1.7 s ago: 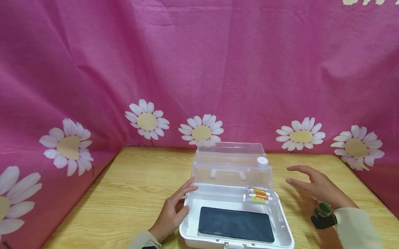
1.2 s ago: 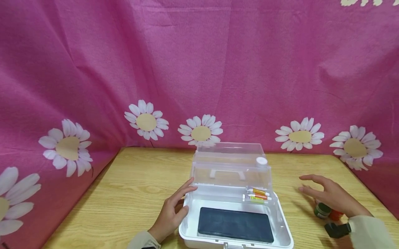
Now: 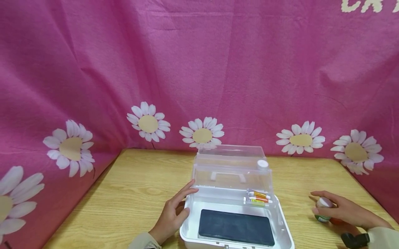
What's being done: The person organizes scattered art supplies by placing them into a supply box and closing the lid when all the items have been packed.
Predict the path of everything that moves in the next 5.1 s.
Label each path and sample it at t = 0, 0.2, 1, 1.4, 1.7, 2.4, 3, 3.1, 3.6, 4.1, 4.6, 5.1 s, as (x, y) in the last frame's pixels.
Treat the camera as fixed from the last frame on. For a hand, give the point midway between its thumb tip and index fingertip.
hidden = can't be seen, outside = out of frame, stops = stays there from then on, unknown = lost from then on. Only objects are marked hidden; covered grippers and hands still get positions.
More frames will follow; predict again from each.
small paint jar with green lid: (322, 216) (323, 213) (321, 209) (317, 205) (315, 204) (314, 204) (314, 203) (314, 202) (313, 199) (306, 190) (297, 179) (285, 163)
right hand: (311, 196) (312, 199) (311, 198) (305, 197) (302, 197) (303, 201) (302, 200) (302, 200) (301, 196) (295, 188) (286, 178) (275, 164)

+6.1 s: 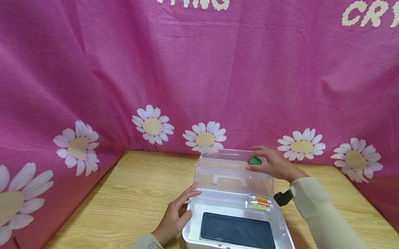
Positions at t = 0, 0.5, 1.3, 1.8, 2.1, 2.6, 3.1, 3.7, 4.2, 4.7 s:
small paint jar with green lid: (255, 163) (249, 166) (248, 168) stops
right hand: (247, 161) (243, 167) (241, 168) (241, 167) (244, 167) (254, 166) (253, 167) (267, 168) (285, 173) (289, 176)

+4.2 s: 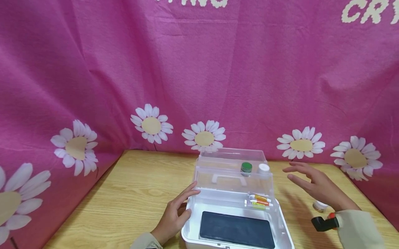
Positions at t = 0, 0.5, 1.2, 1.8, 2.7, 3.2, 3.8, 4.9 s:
small paint jar with white lid: (320, 205) (320, 205) (320, 205) (320, 205) (320, 204) (321, 203) (317, 202) (313, 199)
right hand: (284, 171) (289, 174) (302, 175) (312, 183) (314, 193) (316, 196) (312, 196) (308, 193)

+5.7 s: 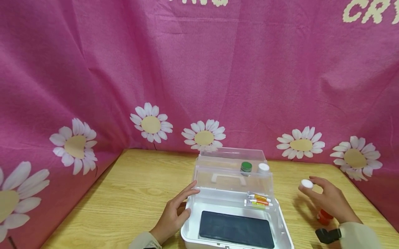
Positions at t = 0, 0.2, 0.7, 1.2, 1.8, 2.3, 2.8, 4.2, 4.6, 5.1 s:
small paint jar with white lid: (306, 186) (302, 184) (296, 177) (292, 168) (271, 160) (254, 157) (239, 159) (230, 166) stops
right hand: (302, 180) (299, 178) (291, 171) (287, 164) (266, 159) (250, 155) (236, 157) (228, 165) stops

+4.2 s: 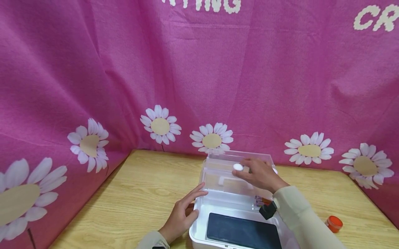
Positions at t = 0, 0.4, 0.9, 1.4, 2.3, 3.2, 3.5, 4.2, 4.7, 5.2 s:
right hand: (236, 167) (236, 167) (237, 167) (244, 165) (272, 169) (289, 177) (294, 178) (307, 189) (316, 199) (315, 204)

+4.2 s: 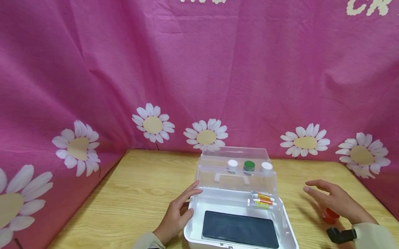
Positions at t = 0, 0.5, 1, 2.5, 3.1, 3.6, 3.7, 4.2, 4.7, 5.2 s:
small paint jar with red lid: (330, 216) (330, 216) (330, 216) (331, 215) (330, 214) (323, 207) (321, 204) (311, 193) (298, 181) (275, 165)
right hand: (303, 183) (313, 192) (312, 197) (315, 208) (315, 208) (312, 199) (310, 196) (300, 184) (286, 175) (268, 160)

